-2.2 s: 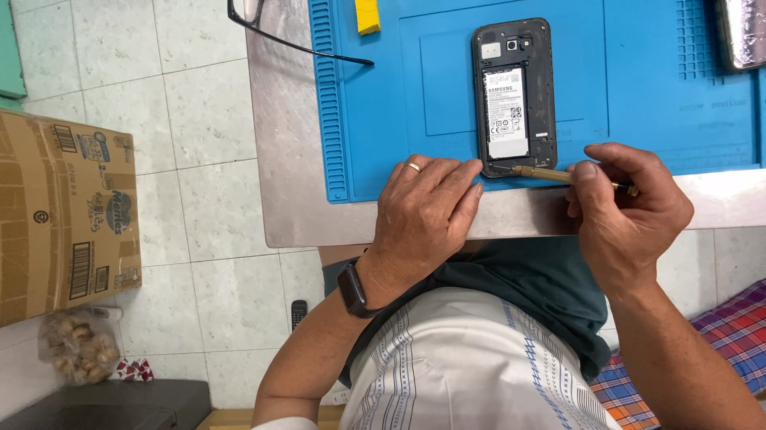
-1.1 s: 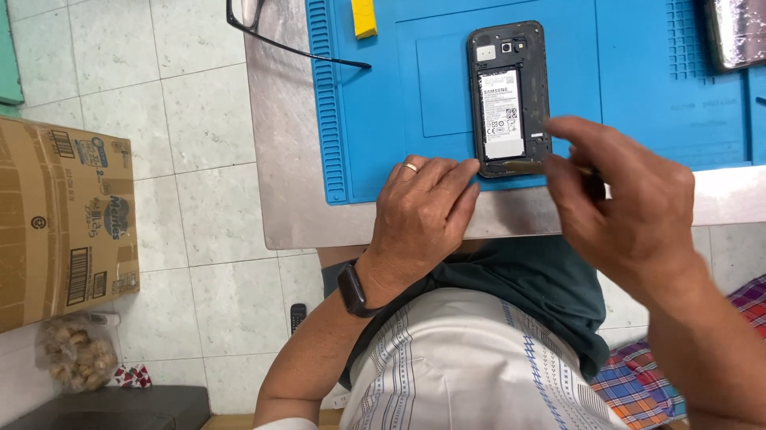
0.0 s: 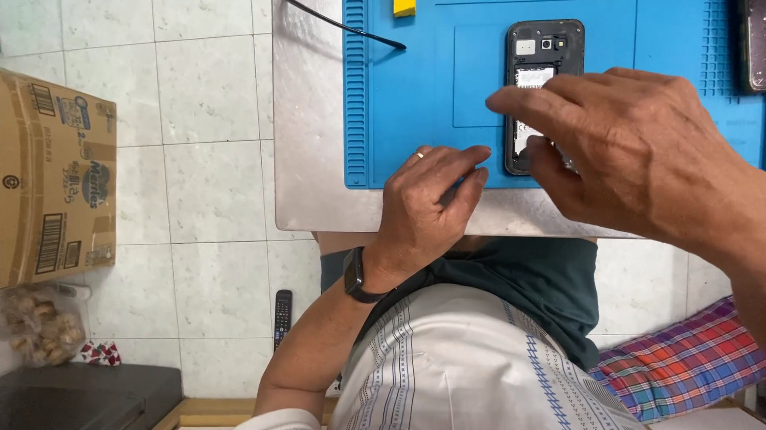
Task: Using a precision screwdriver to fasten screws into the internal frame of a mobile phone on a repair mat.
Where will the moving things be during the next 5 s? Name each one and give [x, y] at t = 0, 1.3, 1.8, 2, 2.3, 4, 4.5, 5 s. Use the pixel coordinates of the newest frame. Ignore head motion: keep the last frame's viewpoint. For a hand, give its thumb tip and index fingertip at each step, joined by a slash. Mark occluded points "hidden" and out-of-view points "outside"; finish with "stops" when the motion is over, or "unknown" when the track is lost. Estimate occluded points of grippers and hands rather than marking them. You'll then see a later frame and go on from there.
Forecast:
left hand: [482, 169]/[486, 154] [465, 173]/[468, 160] unknown
right hand: [541, 134]/[499, 103] [565, 132]/[557, 140] outside outside outside outside outside outside

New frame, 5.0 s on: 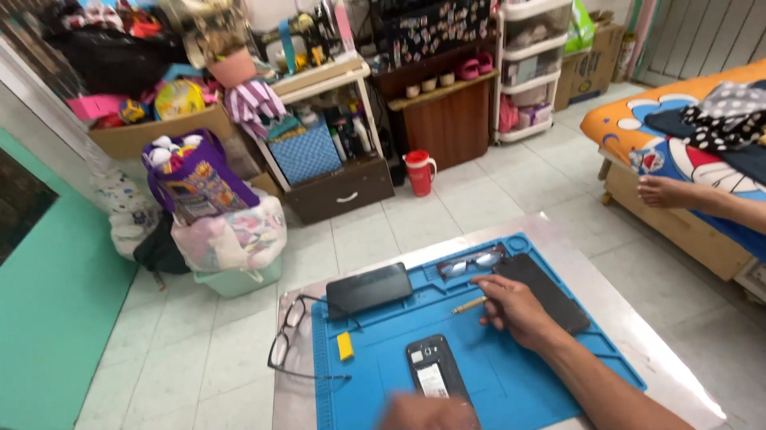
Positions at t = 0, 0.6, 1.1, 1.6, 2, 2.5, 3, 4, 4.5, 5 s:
left hand: [475, 398]/[470, 429] [403, 332]/[405, 340] [404, 332]/[403, 317] [417, 343]/[419, 332] [418, 343]/[419, 332] [414, 344]/[414, 339] [417, 345]/[417, 347] stops
right hand: [482, 283]/[468, 283] [485, 285]/[468, 282] [479, 289]/[462, 293] [480, 292]/[472, 291] [472, 299]/[466, 293] [482, 294]/[477, 282] [466, 305]/[470, 318] [476, 290]/[472, 304] [476, 288]/[471, 301] [475, 288]/[475, 310]

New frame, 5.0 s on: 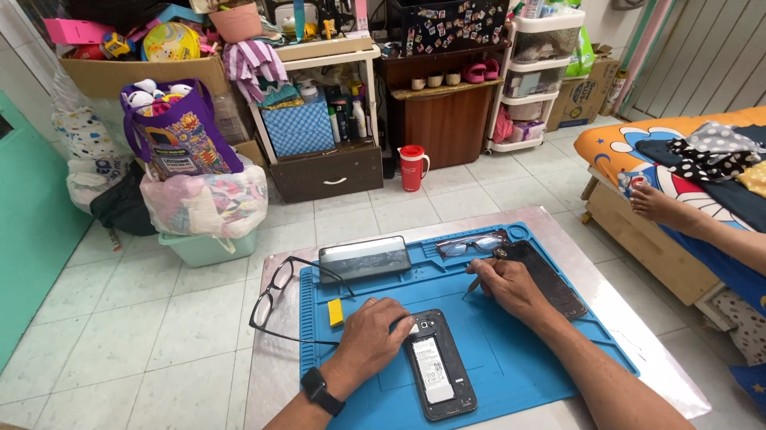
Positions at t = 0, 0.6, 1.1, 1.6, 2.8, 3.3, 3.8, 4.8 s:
gold precision screwdriver: [478, 281] [476, 281] [476, 281] [476, 281] [477, 282] [480, 279] [494, 271] [495, 272]
right hand: [476, 263]/[471, 287] [475, 263]/[468, 282] [475, 263]/[477, 292] [476, 266]/[467, 277] [480, 271]/[472, 250] [480, 271]/[480, 256] [497, 253]/[498, 248] [495, 252]/[494, 253]

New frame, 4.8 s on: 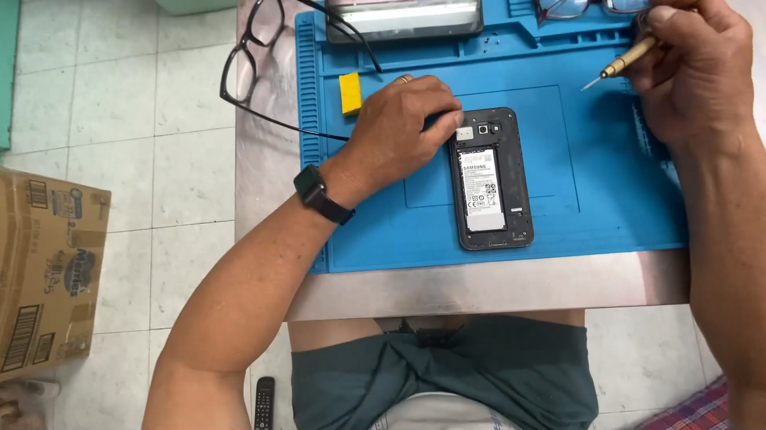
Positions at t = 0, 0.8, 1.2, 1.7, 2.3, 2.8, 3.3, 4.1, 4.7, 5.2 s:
gold precision screwdriver: [632, 54] [612, 78] [580, 86] [571, 84] [573, 88] [568, 91] [567, 93] [565, 92] stops
left hand: [460, 115]/[457, 114] [456, 111]/[457, 118] [454, 116]/[451, 114] [454, 109]/[456, 113] [456, 119]/[458, 118] [457, 120]/[459, 116] [476, 111]/[451, 54] [459, 118]/[461, 86] [458, 123]/[459, 110] [459, 123]/[460, 113]
right hand: [654, 13]/[652, 14] [632, 40]/outside [605, 64]/[604, 21] [603, 51]/[591, 26] [591, 58]/[579, 56] [592, 64]/[579, 47] [588, 65]/[575, 49] stops

